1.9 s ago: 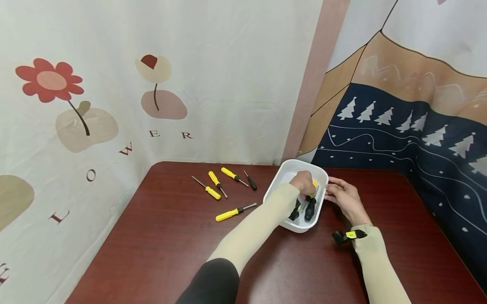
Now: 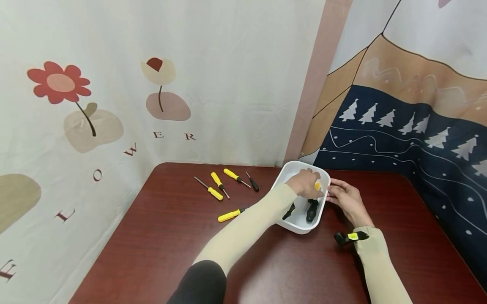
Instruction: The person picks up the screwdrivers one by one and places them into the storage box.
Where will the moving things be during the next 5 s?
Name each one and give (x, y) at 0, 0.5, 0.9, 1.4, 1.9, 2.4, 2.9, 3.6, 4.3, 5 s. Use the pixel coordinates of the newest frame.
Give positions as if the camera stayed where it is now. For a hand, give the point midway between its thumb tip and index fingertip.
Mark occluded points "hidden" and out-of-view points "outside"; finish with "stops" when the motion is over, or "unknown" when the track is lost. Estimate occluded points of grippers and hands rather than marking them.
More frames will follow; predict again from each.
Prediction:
left hand: (315, 186) (313, 183) (310, 177) (294, 168) (270, 165) (252, 174) (244, 187) (238, 203) (235, 210) (234, 212)

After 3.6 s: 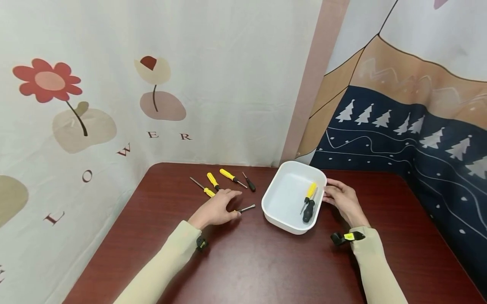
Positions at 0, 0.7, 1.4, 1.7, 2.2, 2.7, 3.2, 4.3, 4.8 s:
yellow-handled flathead screwdriver: (240, 212) (235, 213) (235, 212) (235, 212) (237, 207) (239, 202) (242, 198) (255, 189) (262, 185)
left hand: (234, 204) (232, 211) (230, 214) (230, 213) (233, 207) (234, 202) (238, 197) (251, 188) (259, 183)

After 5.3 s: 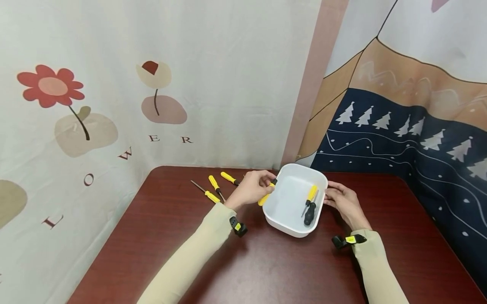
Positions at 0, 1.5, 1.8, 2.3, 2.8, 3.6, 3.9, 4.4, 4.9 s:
yellow-handled flathead screwdriver: (272, 186) (289, 189) (293, 190) (296, 192) (297, 197) (300, 203) stops
left hand: (268, 185) (287, 187) (290, 188) (293, 191) (293, 195) (295, 201) stops

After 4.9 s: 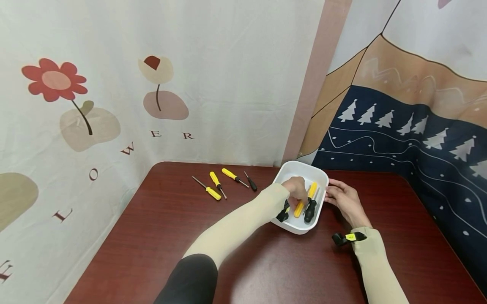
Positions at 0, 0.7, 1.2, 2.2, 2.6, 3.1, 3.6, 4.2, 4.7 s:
left hand: (299, 200) (300, 196) (305, 196) (299, 183) (290, 178) (272, 173) (252, 171) (228, 173) (213, 180)

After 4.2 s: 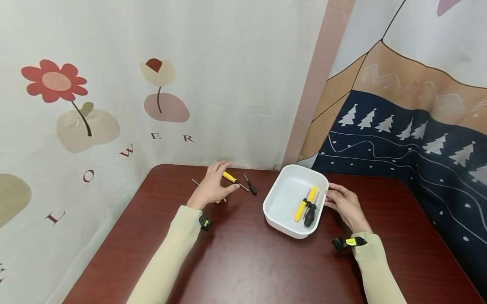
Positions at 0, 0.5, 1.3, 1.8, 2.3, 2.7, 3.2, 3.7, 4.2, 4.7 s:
long-shaft yellow-handled screwdriver: (197, 183) (197, 183) (197, 183) (208, 190) (208, 192) (208, 192) (208, 193) (213, 194) (216, 194) (218, 194)
left hand: (228, 175) (213, 182) (206, 194) (205, 196) (203, 196) (202, 197) (204, 196) (207, 196) (209, 195) (213, 192)

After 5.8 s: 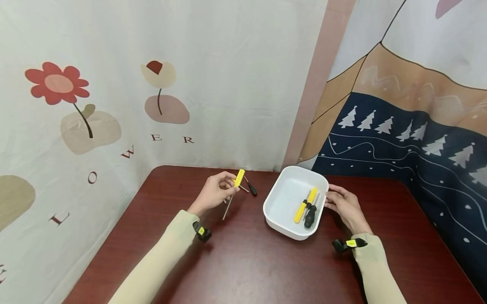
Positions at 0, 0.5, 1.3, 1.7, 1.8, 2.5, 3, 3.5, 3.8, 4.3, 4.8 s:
long-shaft yellow-handled screwdriver: (234, 190) (241, 188) (256, 184) (263, 183) (266, 182) (274, 182) (281, 181) (287, 183) (291, 186) (294, 186) (295, 189)
left hand: (231, 186) (237, 183) (254, 179) (262, 175) (264, 174) (274, 172) (280, 172) (287, 176) (290, 178) (293, 181) (294, 182)

